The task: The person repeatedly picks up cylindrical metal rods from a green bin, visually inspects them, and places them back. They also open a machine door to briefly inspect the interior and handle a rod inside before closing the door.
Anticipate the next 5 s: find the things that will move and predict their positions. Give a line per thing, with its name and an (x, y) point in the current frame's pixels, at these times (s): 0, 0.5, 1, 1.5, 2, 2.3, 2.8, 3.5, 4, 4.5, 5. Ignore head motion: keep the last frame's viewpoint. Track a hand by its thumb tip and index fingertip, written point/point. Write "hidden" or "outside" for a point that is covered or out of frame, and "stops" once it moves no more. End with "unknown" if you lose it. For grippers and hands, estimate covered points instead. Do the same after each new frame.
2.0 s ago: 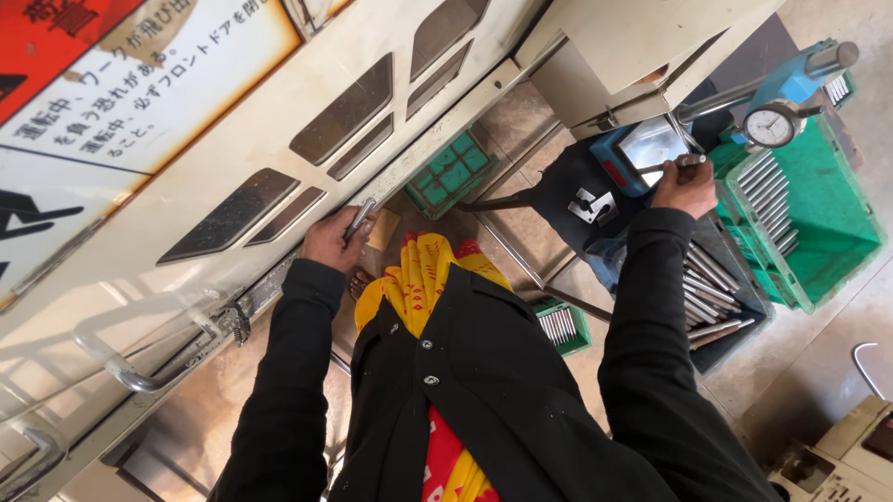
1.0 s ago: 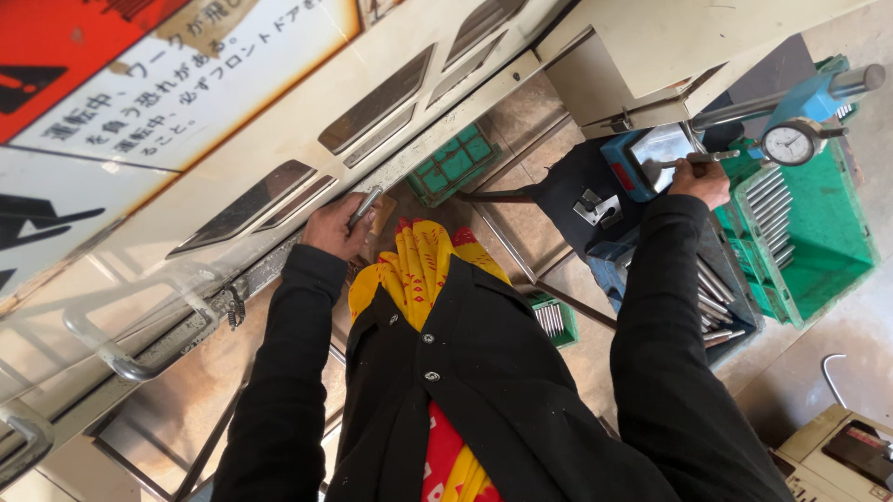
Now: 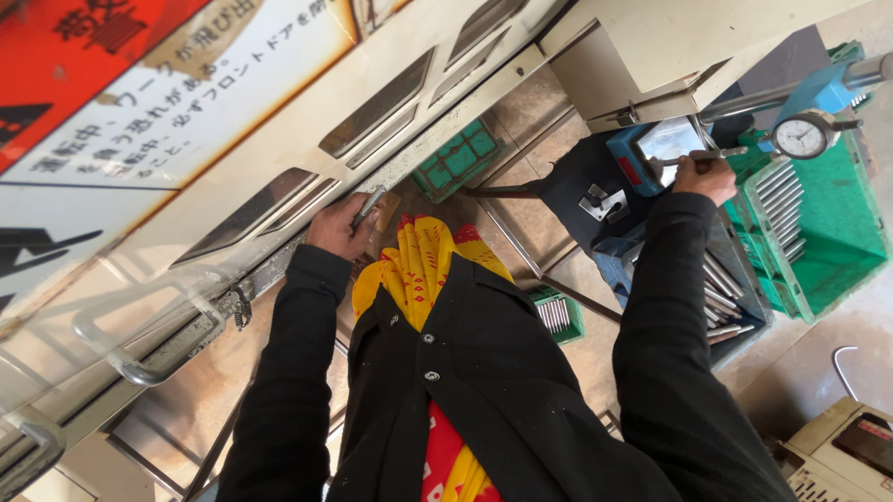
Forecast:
right hand: (686, 156)/(694, 154) (680, 156)/(685, 157) (677, 156)/(686, 158) (673, 163)/(675, 161) (681, 157)/(690, 157) (686, 155)/(692, 158) (691, 152)/(695, 155) (666, 168)/(671, 167) (674, 166)/(683, 164) (685, 156)/(690, 156) (685, 154)/(691, 154)

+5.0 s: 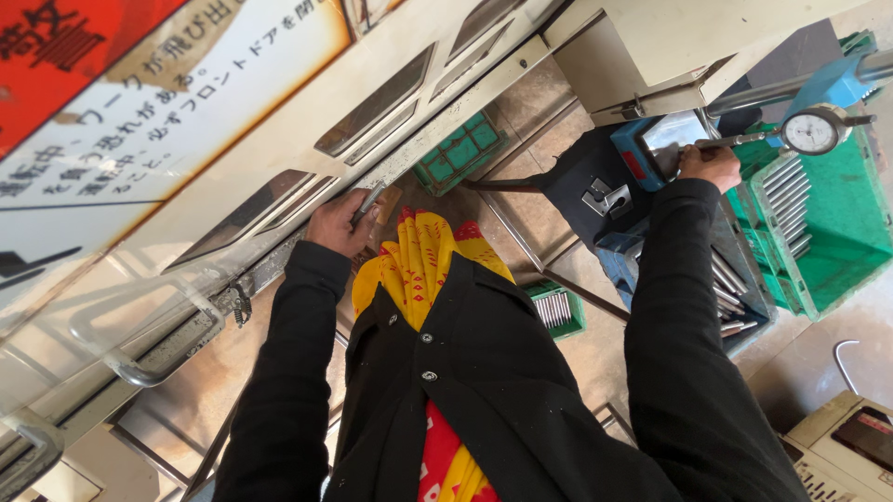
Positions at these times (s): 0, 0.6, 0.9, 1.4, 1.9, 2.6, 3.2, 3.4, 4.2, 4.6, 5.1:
steel rod: (368, 204) (367, 193) (432, 223) (429, 253) (402, 233) (396, 238) (386, 266) (361, 314) outside outside outside
steel rod: (721, 142) (649, 163) (477, 219) (461, 237) (497, 236) (451, 253) (421, 296) (403, 347) (413, 500) outside outside
left hand: (378, 209)/(378, 196) (377, 200)/(374, 195) (423, 201)/(445, 204) (425, 216)/(451, 208) (381, 205)/(400, 201) (363, 203)/(370, 206) (377, 272)/(398, 260) (394, 339)/(347, 329) outside outside outside
right hand: (693, 142)/(699, 141) (650, 150)/(654, 156) (473, 231)/(479, 221) (454, 250)/(450, 236) (515, 243)/(521, 245) (462, 267)/(462, 247) (399, 302)/(391, 284) (388, 352)/(373, 340) outside/(373, 480) outside outside

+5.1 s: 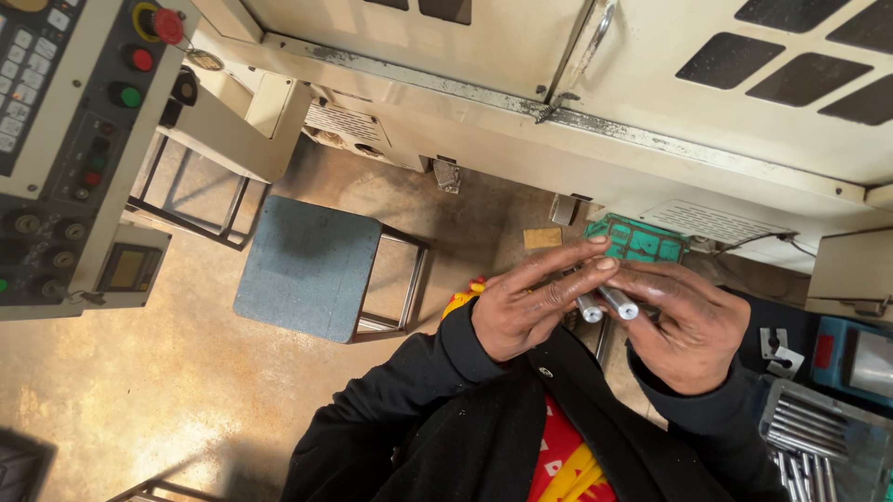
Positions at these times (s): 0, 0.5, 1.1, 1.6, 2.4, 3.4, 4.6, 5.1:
steel rod: (586, 305) (583, 305) (581, 308) (559, 264) (577, 316) (577, 306) (581, 305) (561, 273)
steel rod: (618, 301) (605, 303) (604, 304) (575, 265) hidden (592, 318) (597, 317) (586, 294)
left hand: (586, 299)/(612, 266) (583, 302)/(609, 272) (574, 301)/(607, 276) (565, 287)/(580, 250) (560, 306)/(587, 281) (571, 332)/(597, 301) (576, 334)/(595, 296) (534, 267)/(542, 243)
right hand: (614, 293)/(621, 269) (611, 299)/(613, 270) (603, 300)/(605, 268) (585, 276)/(591, 257) (578, 290)/(567, 273) (555, 328)/(555, 269) (582, 342)/(552, 272) (577, 297)/(586, 260)

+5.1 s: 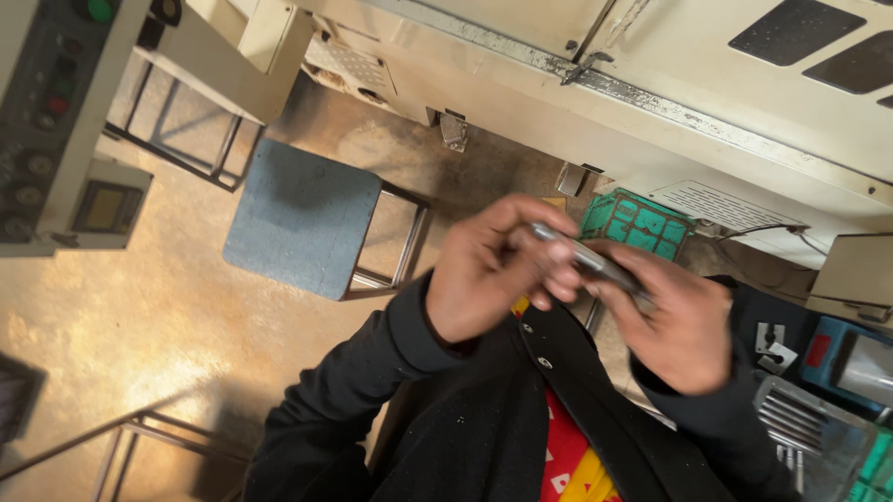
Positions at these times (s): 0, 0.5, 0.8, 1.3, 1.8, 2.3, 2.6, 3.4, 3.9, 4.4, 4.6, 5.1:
steel rod: (589, 261) (615, 278) (574, 260) (607, 284) (608, 279) (605, 277) (572, 241) (592, 286) hidden hidden hidden (604, 294)
steel rod: (617, 287) (608, 260) (598, 254) (623, 246) (626, 244) (630, 252) (626, 275) (625, 294) (619, 297) (613, 294) (616, 291) (611, 261)
left hand: (564, 253)/(574, 227) (549, 260)/(567, 236) (555, 256)/(565, 199) (576, 253)/(592, 249) (593, 288)/(607, 244) (599, 265)/(597, 242) (595, 284)/(601, 236) (580, 271)/(600, 246) (573, 282)/(590, 255) (564, 278)/(594, 251) (576, 287)/(596, 256) (591, 259)/(618, 214)
right hand: (601, 286)/(614, 247) (625, 284)/(647, 262) (606, 284)/(577, 272) (647, 290)/(589, 284) (637, 290)/(597, 273) (634, 295)/(605, 284) (608, 296)/(608, 270) (605, 305)/(607, 261) (601, 305)/(608, 258) (604, 298)/(611, 255) (606, 302)/(613, 259) (671, 290)/(608, 274)

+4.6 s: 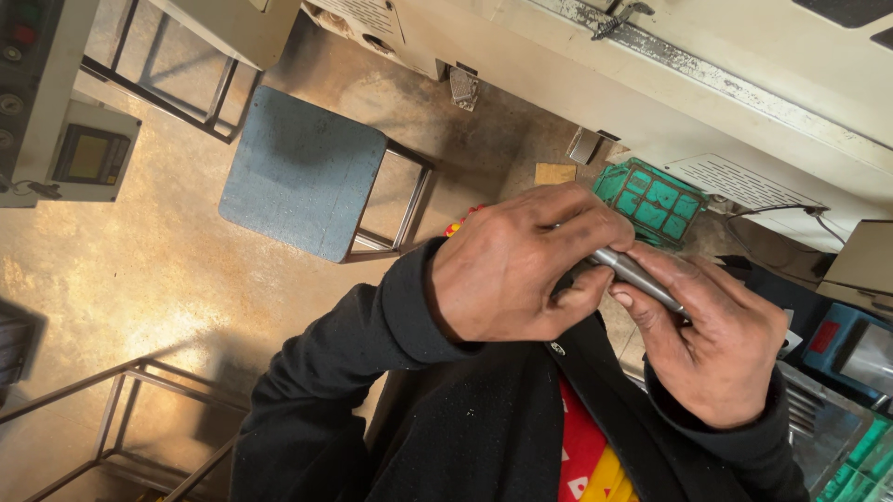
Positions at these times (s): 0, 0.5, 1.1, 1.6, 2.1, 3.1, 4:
steel rod: hidden (620, 279) (590, 276) (818, 334) (780, 342) (841, 312) (812, 261)
steel rod: (635, 276) (629, 244) (607, 264) (832, 326) (790, 335) (854, 302) (879, 268)
flat C-shaped metal snap gauge: (790, 342) (790, 342) (790, 342) (770, 336) (757, 333) (799, 301) (774, 259)
left hand: (593, 270)/(617, 238) (612, 241)/(645, 193) (628, 266)/(657, 211) (705, 283)/(748, 234) (804, 321)/(826, 283) (777, 297)/(785, 283) (795, 225)/(812, 241)
right hand: (622, 288)/(633, 242) (693, 278)/(624, 258) (591, 315)/(588, 280) (810, 333)/(831, 342) (785, 359)/(799, 351) (820, 303)/(824, 322) (845, 294)/(835, 271)

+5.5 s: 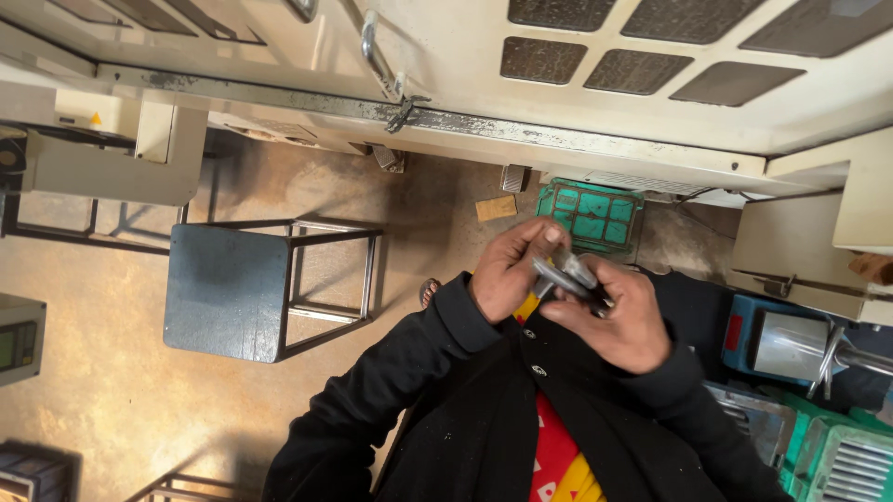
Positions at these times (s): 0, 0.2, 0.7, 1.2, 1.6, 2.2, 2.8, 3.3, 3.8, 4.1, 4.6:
steel rod: (561, 279) (608, 302) (545, 265) (556, 280) (596, 294) (636, 311) (656, 299) (677, 337) (698, 433) (683, 409) (681, 403)
steel rod: (580, 273) (621, 273) (590, 260) (594, 280) (620, 294) (651, 322) (670, 321) (683, 362) (691, 445) (676, 422) (675, 416)
flat C-shaped metal snap gauge: (553, 268) (514, 252) (538, 269) (568, 271) (589, 281) (630, 296) (682, 310) (664, 319) (677, 303) (682, 294) (682, 294)
left hand: (547, 230)/(561, 246) (510, 221)/(529, 237) (534, 239)/(552, 255) (563, 251)/(575, 256) (614, 249)/(609, 267) (666, 268)/(650, 289) (703, 323)/(694, 309) (679, 327)/(656, 330) (690, 307)/(686, 284) (666, 328)/(686, 341) (678, 331)/(685, 329)
right hand: (554, 312)/(566, 293) (583, 278)/(601, 262) (569, 289)/(566, 269) (556, 303)/(562, 283) (578, 314)/(607, 299) (627, 331)/(635, 320) (665, 319)/(640, 324) (677, 361)/(654, 366) (684, 430)/(679, 434) (670, 409)/(670, 418) (669, 400)/(672, 412)

